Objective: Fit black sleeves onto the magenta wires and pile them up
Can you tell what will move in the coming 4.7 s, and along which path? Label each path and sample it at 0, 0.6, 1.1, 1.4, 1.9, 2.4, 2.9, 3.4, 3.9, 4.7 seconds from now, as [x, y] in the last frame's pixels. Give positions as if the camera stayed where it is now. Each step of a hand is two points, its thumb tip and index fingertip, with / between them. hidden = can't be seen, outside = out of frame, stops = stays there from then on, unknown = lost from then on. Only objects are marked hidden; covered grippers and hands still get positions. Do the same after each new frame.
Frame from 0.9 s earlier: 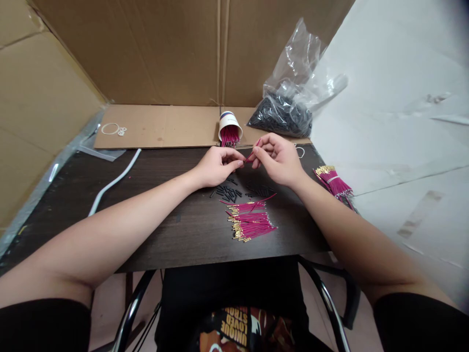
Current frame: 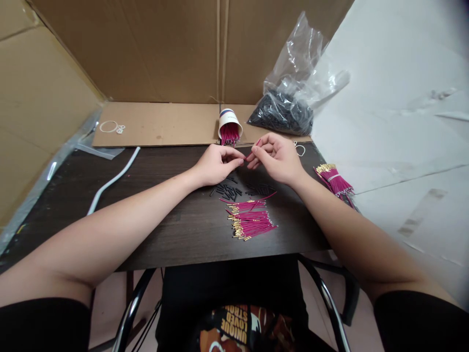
magenta wire: [254, 150] [251, 155] [251, 155] [247, 158] [247, 159] [245, 157] [245, 158] [249, 158] stops
magenta wire: hidden hidden hidden hidden hidden hidden hidden hidden [245, 204] [250, 186]
black sleeve: [245, 158] [243, 159] [236, 159] [235, 160] [235, 160] hidden hidden hidden hidden hidden
left hand: [244, 162]/[246, 160] [245, 162]/[246, 161] [236, 153]/[239, 153] [235, 150]/[234, 153] [236, 152]/[235, 155] [236, 153]/[235, 156] [240, 160]/[239, 161] [249, 182]/[252, 181] [246, 178]/[248, 176] [244, 171]/[244, 173]
right hand: [246, 147]/[256, 149] [246, 147]/[255, 148] [252, 150]/[259, 149] [249, 164]/[255, 162] [254, 163]/[254, 164] [250, 159]/[249, 157] [251, 159]/[250, 161] [257, 159]/[261, 159] [251, 210]/[250, 212] [260, 186]/[260, 188]

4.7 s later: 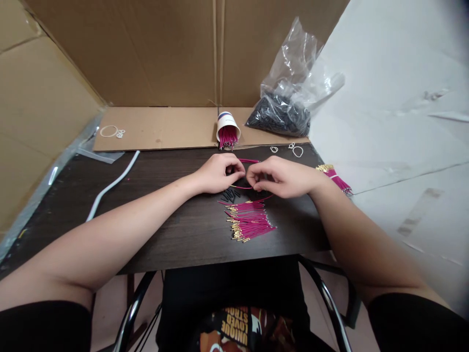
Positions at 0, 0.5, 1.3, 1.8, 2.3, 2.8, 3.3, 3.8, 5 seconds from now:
magenta wire: [248, 188] [251, 169] [247, 162] [247, 161] [247, 161] [251, 162] [257, 177] [255, 175] [251, 166]
left hand: [243, 173]/[243, 175] [245, 171]/[244, 172] [243, 164]/[242, 168] [241, 160]/[240, 165] [242, 161]/[243, 164] [232, 163]/[234, 158] [237, 179]/[242, 178] [238, 178]/[241, 179] [239, 175]/[239, 165]
right hand: [258, 188]/[258, 190] [252, 171]/[249, 171] [246, 165]/[248, 170] [247, 163]/[248, 167] [246, 164]/[246, 166] [256, 163]/[257, 164] [265, 177]/[264, 179] [264, 175]/[263, 178] [253, 168]/[254, 170]

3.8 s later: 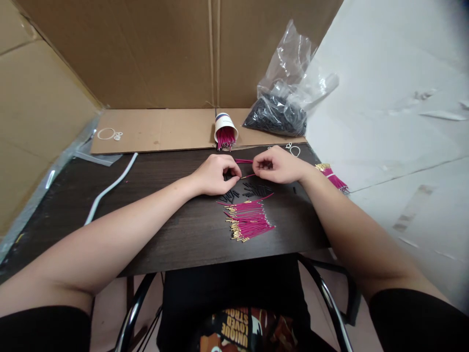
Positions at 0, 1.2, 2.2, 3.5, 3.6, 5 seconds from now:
magenta wire: [253, 175] [248, 166] [247, 164] [246, 163] stops
left hand: [236, 179]/[240, 180] [237, 175]/[237, 166] [240, 172]/[239, 160] [239, 169]/[237, 161] [239, 169]/[237, 162] [232, 178]/[229, 177]
right hand: [262, 175]/[261, 178] [251, 168]/[252, 170] [250, 167]/[252, 169] [249, 167]/[252, 169] [250, 167]/[251, 169] [246, 165]/[255, 164]

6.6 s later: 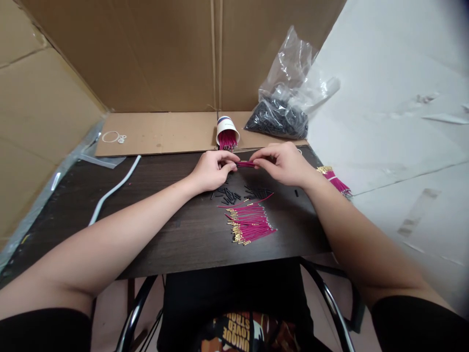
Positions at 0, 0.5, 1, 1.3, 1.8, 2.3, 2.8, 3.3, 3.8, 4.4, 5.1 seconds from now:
magenta wire: [251, 163] [249, 163] [247, 164] [245, 165] [245, 164] [244, 164] [244, 164] [242, 166] [243, 164] [243, 164] hidden
left hand: [235, 166]/[240, 163] [236, 166]/[239, 165] [236, 166]/[239, 166] [236, 167]/[241, 166] [238, 168]/[241, 167] [239, 168]/[241, 167] [239, 168]/[241, 167] [226, 171]/[230, 164] [231, 178]/[227, 176] [234, 178]/[233, 179] [233, 167]/[233, 170]
right hand: [255, 162]/[250, 164] [253, 165]/[250, 167] [253, 165]/[250, 167] [249, 166]/[246, 169] [247, 165]/[246, 170] [246, 166]/[245, 171] [247, 168]/[246, 169] [245, 170]/[244, 172] [246, 166]/[249, 162] [244, 166]/[249, 163] [244, 202]/[246, 205]

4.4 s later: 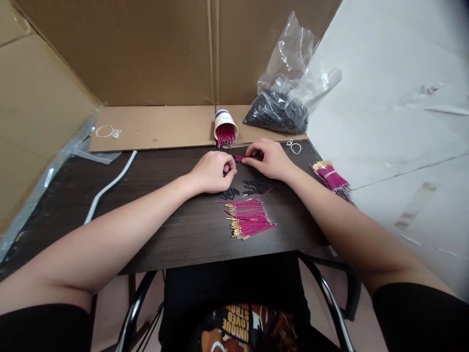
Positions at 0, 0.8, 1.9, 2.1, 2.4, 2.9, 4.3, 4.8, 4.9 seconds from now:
magenta wire: hidden [241, 200] [248, 136] [250, 135] [255, 139] [247, 151] [243, 157] stops
left hand: [233, 173]/[231, 175] [232, 162]/[231, 165] [234, 157]/[236, 155] [234, 157]/[237, 156] [234, 158]/[237, 156] [235, 158]/[236, 156] [236, 162]/[238, 162] stops
right hand: [242, 161]/[247, 158] [243, 197]/[245, 200] [256, 145]/[243, 148] [250, 150]/[240, 147] [249, 147]/[244, 147] [246, 155]/[246, 158] [247, 160]/[245, 162] [246, 154]/[244, 159] [247, 153]/[244, 158]

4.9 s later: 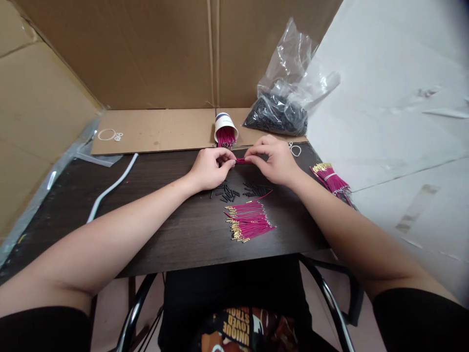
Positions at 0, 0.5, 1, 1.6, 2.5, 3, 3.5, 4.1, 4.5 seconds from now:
magenta wire: [259, 198] [259, 198] [259, 198] [259, 198] [259, 198] [259, 199] [258, 198] [253, 177] [254, 166]
left hand: [234, 163]/[236, 164] [233, 165]/[234, 166] [231, 164]/[233, 165] [228, 168]/[230, 163] [243, 185]/[245, 185] [240, 184]/[240, 186] [243, 186]/[239, 187] [238, 168]/[237, 169] [240, 163]/[240, 163]
right hand: [247, 156]/[244, 161] [245, 162]/[247, 162] [245, 161]/[248, 162] [246, 166]/[248, 167] [253, 201]/[256, 199] [268, 195]/[266, 202] [269, 197]/[269, 202] [258, 181]/[255, 182] [256, 170]/[254, 173]

